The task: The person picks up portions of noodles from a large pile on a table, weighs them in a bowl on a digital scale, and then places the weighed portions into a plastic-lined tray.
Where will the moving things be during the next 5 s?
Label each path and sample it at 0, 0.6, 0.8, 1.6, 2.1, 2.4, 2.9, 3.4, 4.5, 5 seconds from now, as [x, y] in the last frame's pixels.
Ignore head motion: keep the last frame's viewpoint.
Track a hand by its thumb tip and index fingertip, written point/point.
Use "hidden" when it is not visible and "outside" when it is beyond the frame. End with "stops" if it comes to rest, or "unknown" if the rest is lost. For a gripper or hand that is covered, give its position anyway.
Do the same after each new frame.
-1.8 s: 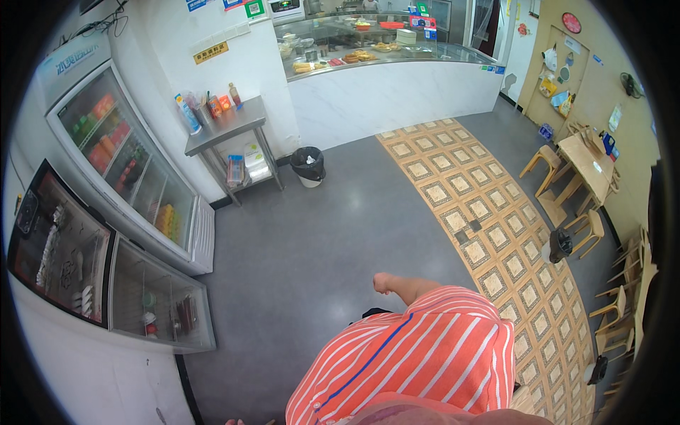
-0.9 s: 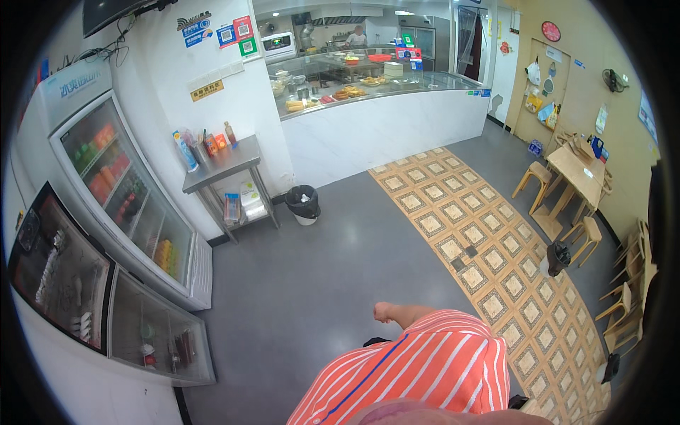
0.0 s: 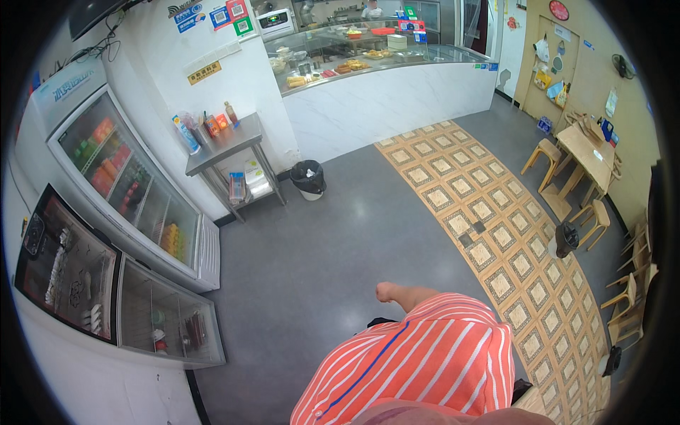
right hand: [383, 298]/[382, 300] [382, 297]/[381, 300] [380, 298]/[379, 301] outside outside outside outside outside unknown

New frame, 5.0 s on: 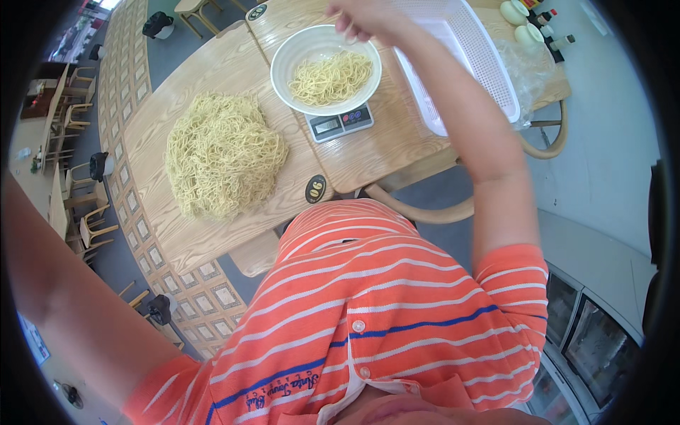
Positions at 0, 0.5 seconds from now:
right hand: [318, 2]/[319, 11] outside

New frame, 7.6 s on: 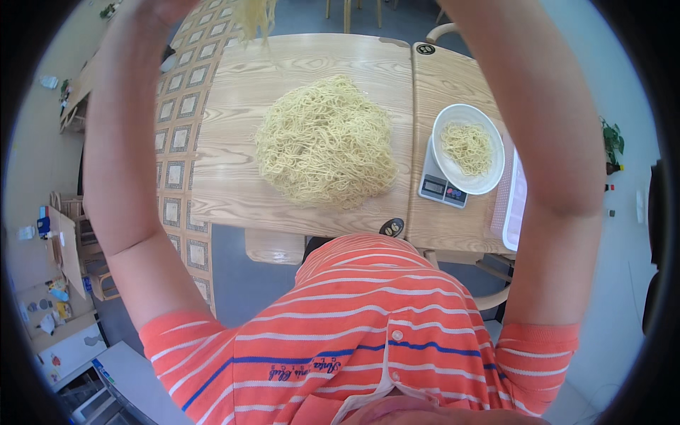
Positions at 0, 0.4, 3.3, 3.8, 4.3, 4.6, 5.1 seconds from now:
left hand: outside [294, 135]/[305, 123] unknown
right hand: outside [410, 82]/[403, 73] [505, 124]/[501, 117] [504, 135]/[502, 130] [489, 139]/[485, 135] [483, 131]/[480, 130] [508, 192]/[510, 188]

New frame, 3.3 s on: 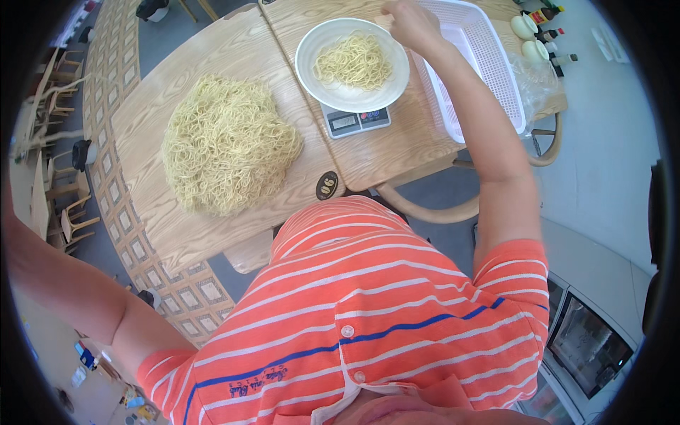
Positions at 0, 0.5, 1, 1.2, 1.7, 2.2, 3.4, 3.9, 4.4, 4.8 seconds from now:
few noodle strands: hidden hidden hidden hidden hidden hidden [120, 108] [154, 57] hidden hidden
right hand: [391, 18]/[384, 14] [409, 31]/[405, 27] [391, 43]/[386, 41] [369, 39]/[366, 40] [435, 89]/[435, 84] [425, 150]/[424, 146] [382, 142]/[380, 139] [138, 89]/[146, 70] unknown

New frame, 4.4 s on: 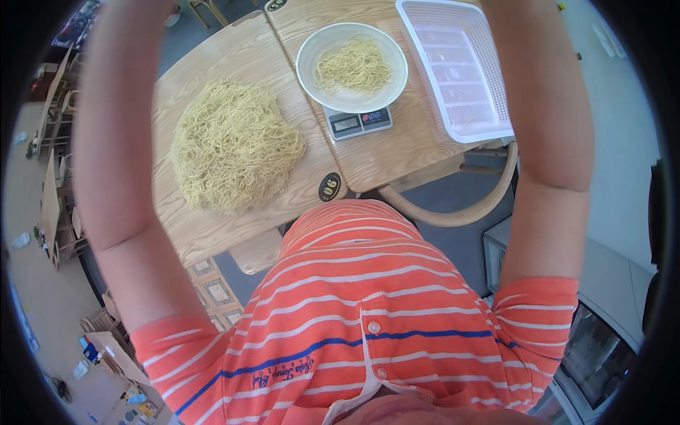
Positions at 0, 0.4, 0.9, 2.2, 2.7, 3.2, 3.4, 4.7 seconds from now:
portion of yellow noodles: [353, 66] [353, 66] [353, 66] [353, 66] [353, 66] [343, 58] [354, 68] [344, 34]
left hand: outside [293, 69]/[289, 60] [276, 118]/[276, 114] [216, 122]/[214, 122] [303, 91]/[316, 66] [345, 90]/[366, 81] [345, 74]/[357, 63] [334, 33]/[333, 25]

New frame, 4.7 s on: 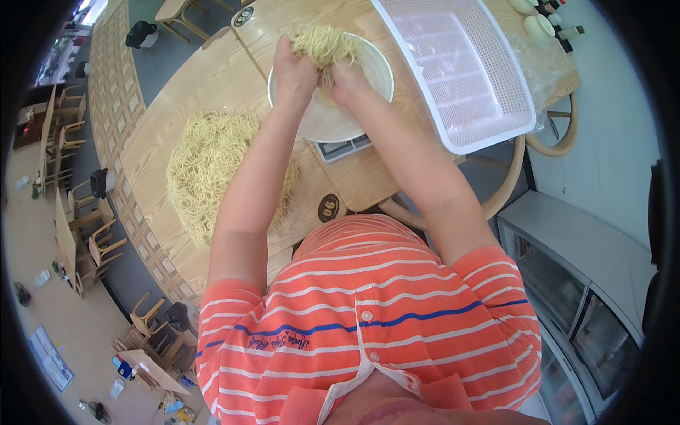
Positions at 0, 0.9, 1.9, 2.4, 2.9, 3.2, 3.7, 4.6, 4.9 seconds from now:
portion of yellow noodles: [325, 47] [332, 28] [321, 47] [299, 30] [279, 39] [288, 51] [291, 59] [237, 6] [238, 12]
left hand: [313, 47]/[310, 38] [323, 24]/[315, 6] [316, 59]/[328, 24] [301, 34]/[294, 11] [277, 46]/[279, 15] [288, 69]/[288, 9] [290, 77]/[297, 25] [248, 12]/outside [250, 16]/outside
right hand: [324, 44]/[316, 52] [353, 6]/[323, 9] [326, 64]/[308, 59] [302, 32]/[297, 35] [290, 19]/[299, 25] [294, 10]/[287, 14] [296, 31]/outside [320, 62]/[313, 62] [338, 91]/[335, 88]

